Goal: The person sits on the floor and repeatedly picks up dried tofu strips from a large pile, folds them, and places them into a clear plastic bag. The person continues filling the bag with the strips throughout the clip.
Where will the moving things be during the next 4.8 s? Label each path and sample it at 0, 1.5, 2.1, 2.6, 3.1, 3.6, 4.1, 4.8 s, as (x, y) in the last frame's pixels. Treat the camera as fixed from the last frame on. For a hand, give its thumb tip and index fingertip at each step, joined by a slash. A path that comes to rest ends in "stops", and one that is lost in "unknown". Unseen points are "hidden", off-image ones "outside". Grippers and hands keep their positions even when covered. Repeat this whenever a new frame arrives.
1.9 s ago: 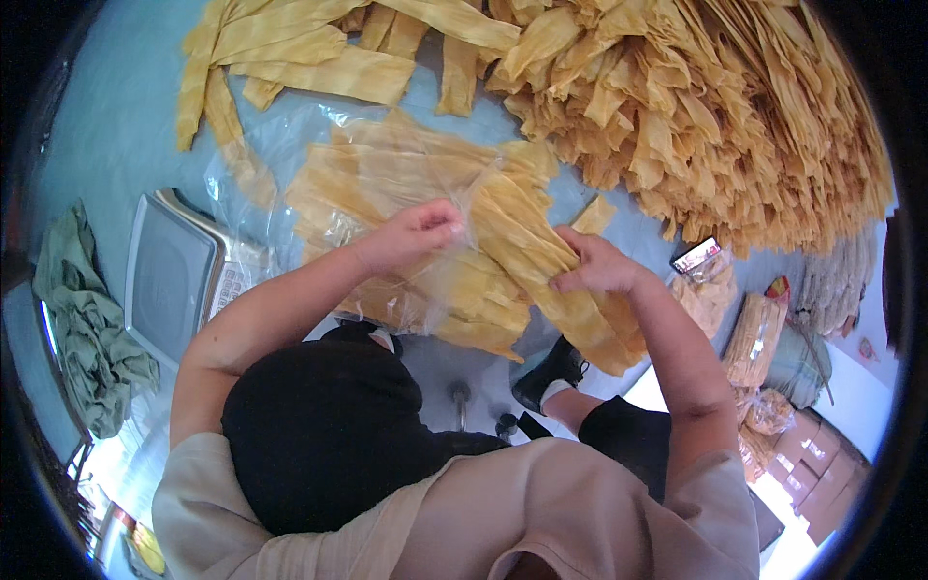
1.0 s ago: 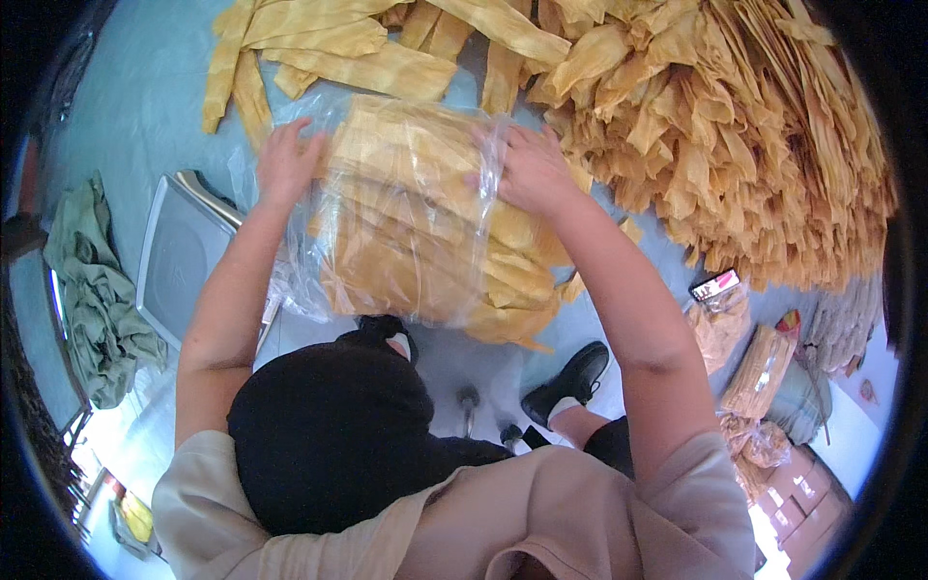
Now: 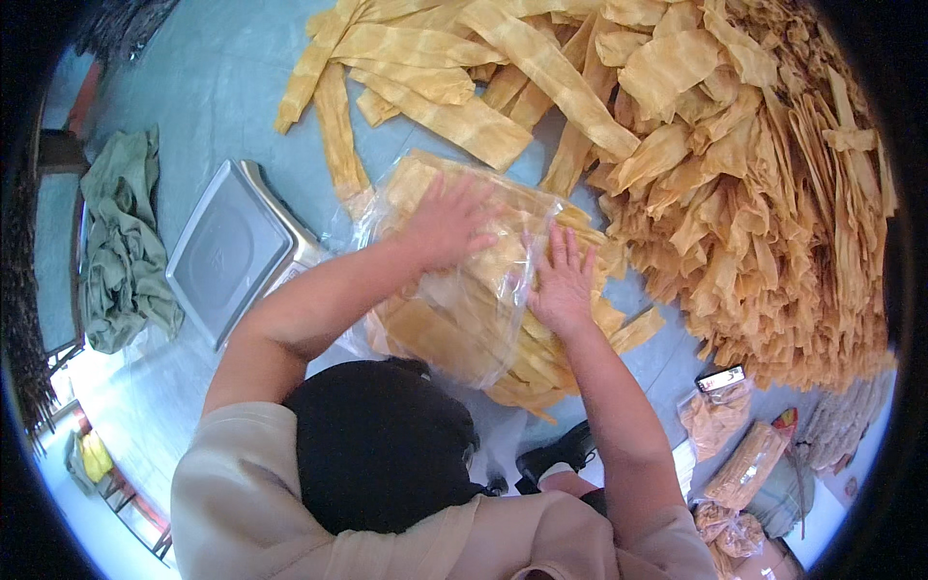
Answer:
clear plastic bag of tofu strips: (452, 273) (470, 325) stops
bunch of dried tofu strips: (447, 116) (493, 178) (472, 229) (471, 210) (577, 161) (495, 218) (546, 195) (635, 254)
left hand: (483, 229)/(493, 194) (509, 217)/(505, 182) (474, 179)/(487, 174) (399, 109)/(428, 111) (495, 165)/(509, 146) (466, 120)/(486, 126) (538, 123)/(555, 138) (627, 276)/(631, 237)
right hand: (520, 282)/(535, 237) (493, 14)/(532, 8) (779, 134)/(775, 103) (653, 336)/(649, 299) (593, 170)/(606, 128) (665, 72)/(670, 75) (594, 242)/(607, 219) (683, 284)/(700, 231)

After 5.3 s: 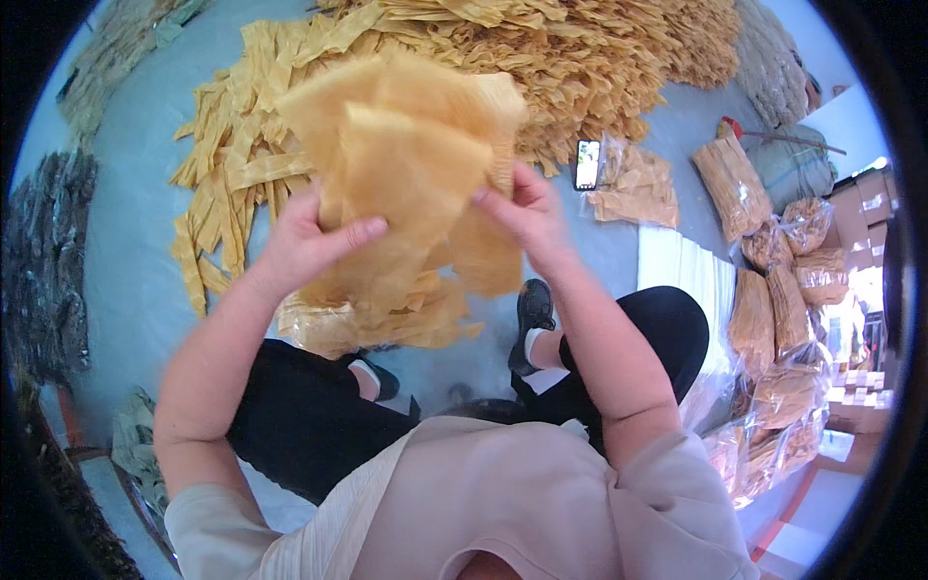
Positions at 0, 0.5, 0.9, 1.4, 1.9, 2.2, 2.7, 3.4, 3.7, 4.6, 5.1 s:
clear plastic bag of tofu strips: (341, 319) (341, 319) (341, 319) (341, 319) (341, 319) (341, 319) (341, 319) (315, 289) (301, 280) (316, 279) (308, 278)
bunch of dried tofu strips: (406, 188) (454, 266) (467, 258) (468, 266) (464, 300) (426, 261) (388, 218) (416, 264) (412, 264) (326, 242) hidden
left hand: (376, 236)/(376, 199) (437, 315)/(444, 272) (450, 278)/(455, 249) (461, 237)/(468, 224) (469, 258)/(458, 242) (392, 189)/(371, 178) (348, 145)/(361, 144) (337, 269)/(337, 264) (351, 256)/(350, 252) (279, 269)/(272, 271) (284, 219)/(273, 210)
right hand: (469, 206)/(468, 170) (498, 277)/(486, 238) (496, 259)/(495, 216) (535, 185)/(554, 143) (478, 210)/(484, 181) (433, 271)/(457, 201) (403, 249)/(418, 199) (439, 275)/(432, 251) (415, 271)/(400, 246) (387, 266)/(384, 233) (309, 160)/(322, 148)

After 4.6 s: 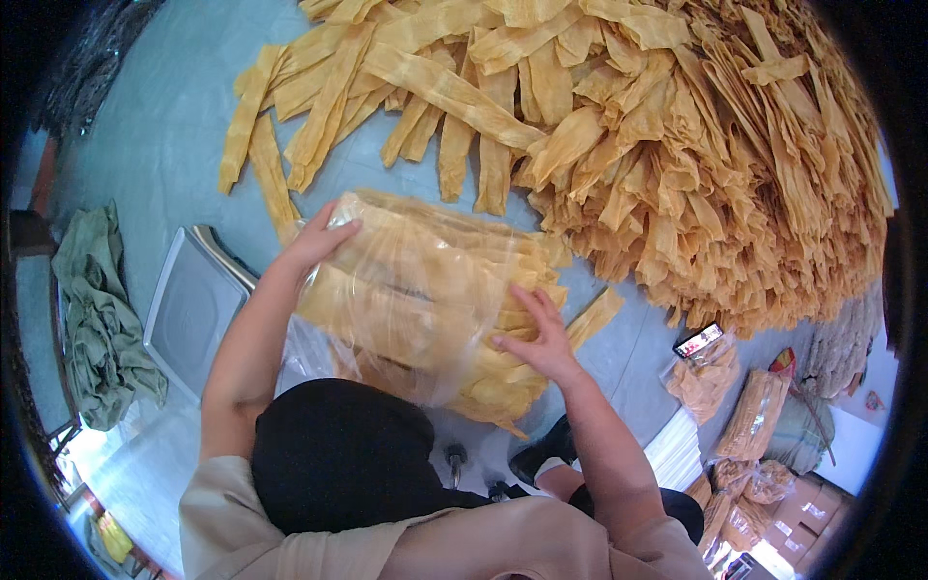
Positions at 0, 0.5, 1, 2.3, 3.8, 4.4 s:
bunch of dried tofu strips: (452, 96) (442, 87) (410, 123) (425, 116) (430, 189) (500, 331)
left hand: (358, 221)/(343, 203) (404, 158)/(394, 131) (419, 149)/(420, 135) (364, 55)/(358, 37) (366, 108)/(401, 111) (487, 240)/(476, 206)
right hand: (502, 339)/(519, 289) (492, 117)/(513, 112) (427, 142)/(441, 121) (434, 74)/(427, 64) (488, 169)/(480, 127) (530, 339)/(493, 299)

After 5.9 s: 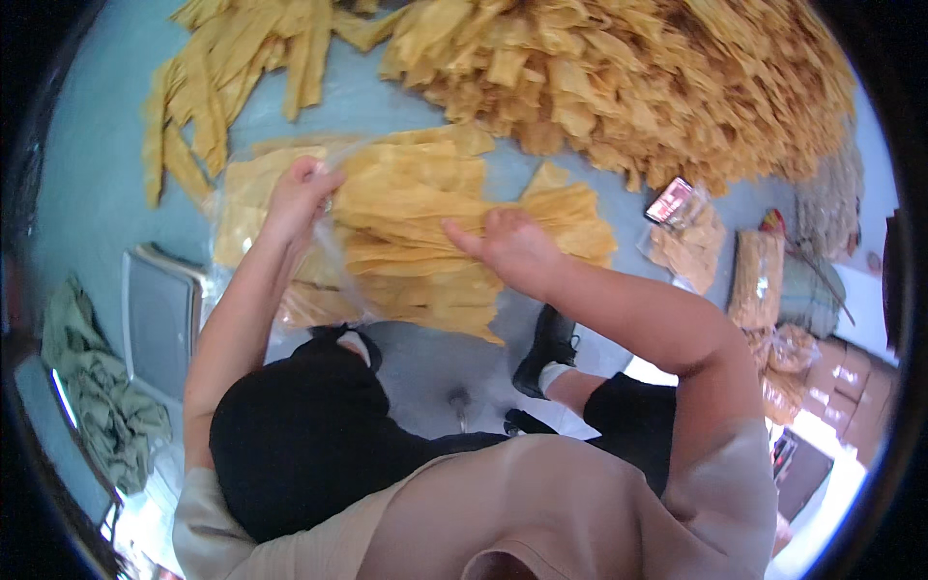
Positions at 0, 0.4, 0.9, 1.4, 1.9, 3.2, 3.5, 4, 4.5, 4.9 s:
clear plastic bag of tofu strips: (304, 232) (312, 226) (305, 231) (318, 235) (320, 232) (339, 228) (329, 231) (335, 230) (331, 224) (409, 236)
bunch of dried tofu strips: (442, 225) (464, 173) (437, 166) (398, 183) (368, 172) (375, 150) hidden hidden hidden hidden
left hand: (339, 175)/(332, 179) (363, 214)/(359, 192) (369, 231)/(365, 186) (316, 170)/(316, 146) (247, 191)/(250, 197) (293, 142)/(294, 126) (217, 178)/(235, 181) (233, 223)/(261, 234) (228, 217)/(260, 222) (301, 221)/(308, 228)
right hand: (498, 246)/(448, 226) (473, 180)/(424, 160) (491, 168)/(436, 139) (420, 200)/(390, 168) (391, 201)/(366, 163) (463, 151)/(473, 144) (476, 196)/(453, 207) (470, 261)/(447, 264) (474, 148)/(456, 153) (570, 204)/(556, 204)

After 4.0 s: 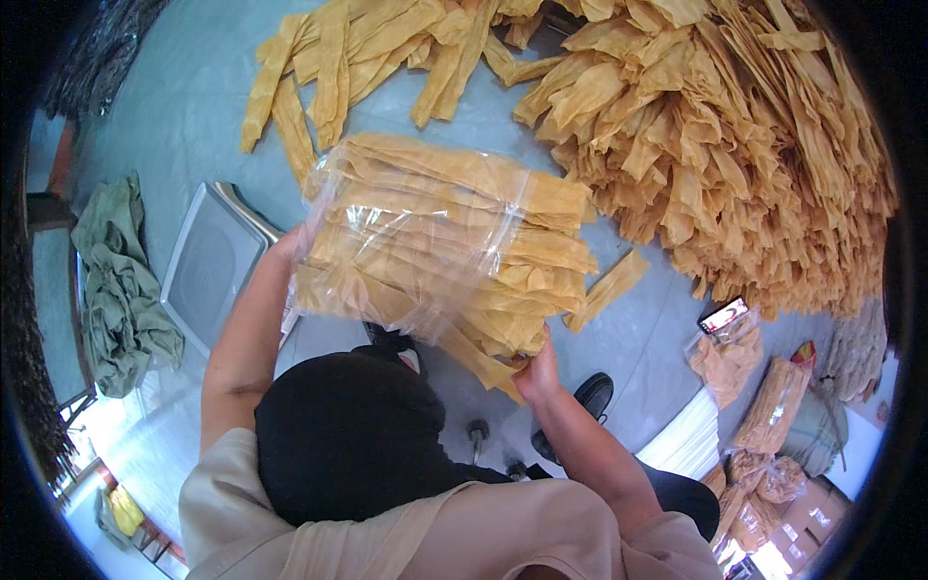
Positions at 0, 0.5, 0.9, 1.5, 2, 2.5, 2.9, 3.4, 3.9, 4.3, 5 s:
clear plastic bag of tofu strips: (420, 244) (421, 238) (489, 275) (483, 292) (483, 292) (483, 292) (483, 292) (479, 263) (469, 255) (458, 231) (451, 231)
small stack of dried tofu strips: (392, 32) (392, 32) (392, 32) (390, 33) (426, 104) (430, 106) (514, 193) (620, 388) (614, 395) (608, 386) (623, 389)
left hand: (328, 202)/(349, 222) (326, 196)/(353, 211) (398, 227)/(398, 234) (375, 75)/(366, 43) (376, 135)/(386, 115) (386, 77)/(413, 70) (503, 207)/(511, 162) (541, 355)/(542, 333) (493, 348)/(515, 337) (480, 355)/(488, 343) (504, 336)/(506, 313)
right hand: (541, 319)/(517, 314) (583, 220)/(562, 216) (645, 296)/(631, 291) (624, 237)/(623, 228) (489, 105)/(486, 95) (481, 91)/(480, 83) (512, 230)/(517, 204) (661, 394)/(664, 380) (644, 404)/(644, 398) (636, 398)/(636, 393) (644, 401)/(648, 394)

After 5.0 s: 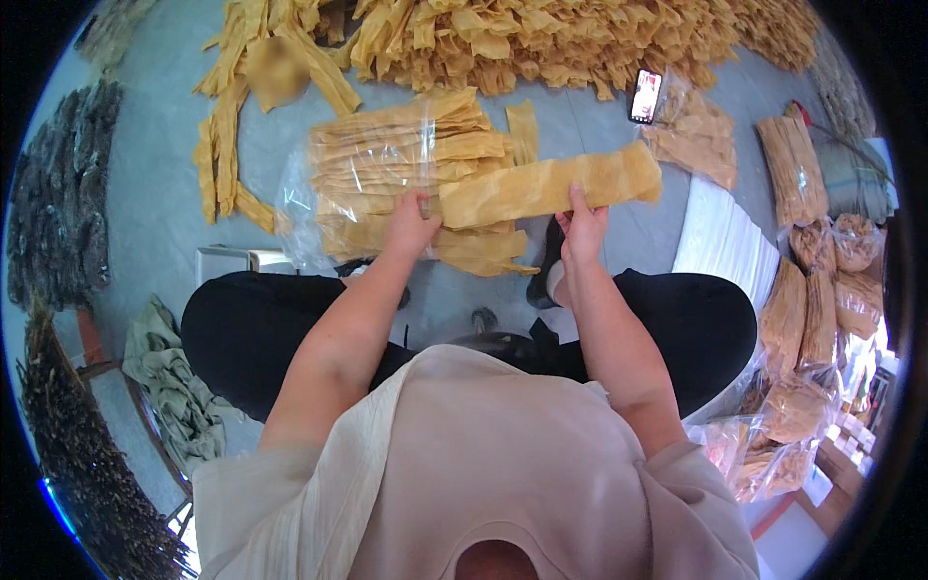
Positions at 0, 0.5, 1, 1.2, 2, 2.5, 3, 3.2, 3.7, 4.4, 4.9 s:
clear plastic bag of tofu strips: (377, 181) (379, 181) (379, 183) (375, 182) (372, 184) (368, 177) (380, 159) (369, 161) (341, 167) (259, 141) (259, 141)
small stack of dried tofu strips: (548, 187) (547, 192) (449, 224) (448, 221) (430, 237) (415, 222) hidden hidden hidden hidden hidden
pair of long dried tofu strips: (206, 171) (206, 171) (206, 171) (206, 171) (206, 171) (206, 171) (206, 171) (206, 171) (206, 171) (215, 181) (259, 185)
left hand: (430, 213)/(421, 195) (429, 207)/(416, 203) (443, 214)/(429, 211) (435, 214)/(422, 209) (419, 240)/(408, 236) (418, 252)/(409, 251) (370, 172)/(367, 168) (308, 139)/(303, 137) (318, 151)/(312, 143) (243, 196)/(218, 198) (257, 166)/(235, 171)
right hand: (576, 184)/(587, 183) (572, 189)/(585, 187) (451, 264)/(448, 269) (521, 247)/(516, 259) (501, 215)/(493, 235) (472, 211)/(464, 217) (517, 169)/(516, 174) (514, 136)/(513, 148) (495, 142)/(493, 154) (497, 70)/(480, 62) (325, 110)/(320, 109)

